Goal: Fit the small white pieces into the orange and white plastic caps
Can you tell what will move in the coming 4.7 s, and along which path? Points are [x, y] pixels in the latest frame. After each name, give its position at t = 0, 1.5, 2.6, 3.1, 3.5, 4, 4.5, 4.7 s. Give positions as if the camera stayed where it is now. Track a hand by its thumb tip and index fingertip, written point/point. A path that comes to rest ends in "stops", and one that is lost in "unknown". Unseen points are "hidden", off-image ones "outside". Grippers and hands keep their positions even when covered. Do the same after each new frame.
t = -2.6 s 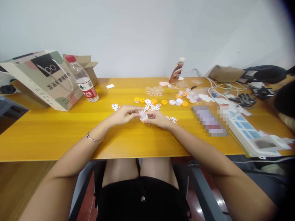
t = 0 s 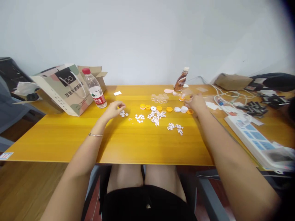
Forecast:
orange plastic cap: [142, 106] [143, 107] [146, 129] [147, 131] [147, 130] [147, 130] [146, 129] [147, 128]
left hand: [125, 106]/[125, 108] [143, 108]/[142, 107] [147, 133]/[147, 125] [147, 134]/[147, 127] [129, 119]/[129, 121] [130, 124]/[129, 127] [137, 123]/[136, 124] [145, 127]/[145, 126]

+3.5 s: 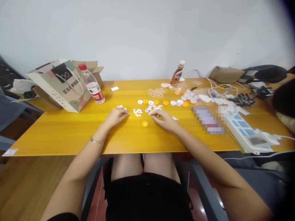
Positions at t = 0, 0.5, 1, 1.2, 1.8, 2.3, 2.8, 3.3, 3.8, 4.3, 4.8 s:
left hand: [127, 114]/[128, 115] [129, 118]/[128, 121] [135, 116]/[135, 118] [143, 120]/[143, 120] [142, 123]/[144, 122] stops
right hand: [152, 116]/[151, 117] [150, 117]/[149, 117] [144, 125]/[142, 117] [143, 124]/[142, 116] [143, 125]/[143, 117] [143, 124]/[144, 120] [143, 123]/[141, 120] stops

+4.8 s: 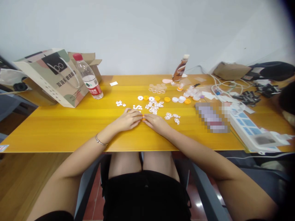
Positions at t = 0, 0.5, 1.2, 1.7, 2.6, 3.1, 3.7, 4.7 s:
left hand: [140, 121]/[144, 118] [142, 120]/[142, 120] [143, 115]/[142, 114] [134, 110]/[136, 109] [143, 114]/[143, 115] [138, 112]/[138, 111] [136, 112]/[137, 113] [142, 112]/[141, 112]
right hand: [144, 121]/[142, 119] [145, 120]/[144, 120] [144, 117]/[142, 112] [144, 117]/[144, 111] [144, 117]/[143, 111] [145, 115]/[146, 110] [145, 117]/[144, 111] [144, 119]/[142, 113]

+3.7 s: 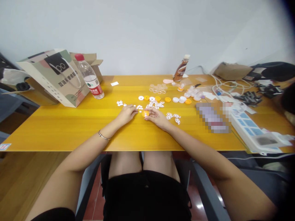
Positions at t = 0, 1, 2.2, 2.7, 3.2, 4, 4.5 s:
orange plastic cap: [146, 114] [144, 115] [145, 115] [144, 116] [144, 116] [143, 120] [143, 120]
left hand: [137, 112]/[137, 113] [142, 112]/[142, 112] [144, 114]/[142, 115] [143, 115]/[142, 115] [144, 115]/[141, 112] [142, 117]/[141, 117] [142, 117]/[142, 118]
right hand: [145, 117]/[144, 111] [144, 119]/[142, 112] [144, 118]/[143, 113] [143, 119]/[144, 113] [143, 120]/[145, 114] [161, 101]/[163, 100] [171, 119]/[175, 112]

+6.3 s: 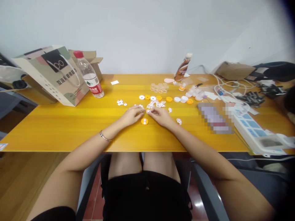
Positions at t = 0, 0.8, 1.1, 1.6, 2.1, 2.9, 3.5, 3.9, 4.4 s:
right hand: [148, 113]/[150, 115] [148, 111]/[149, 113] [148, 111]/[150, 113] [148, 112]/[151, 111] [148, 114]/[149, 113] [147, 115]/[148, 114] [147, 114]/[148, 114] [152, 109]/[155, 109] [149, 111]/[151, 112]

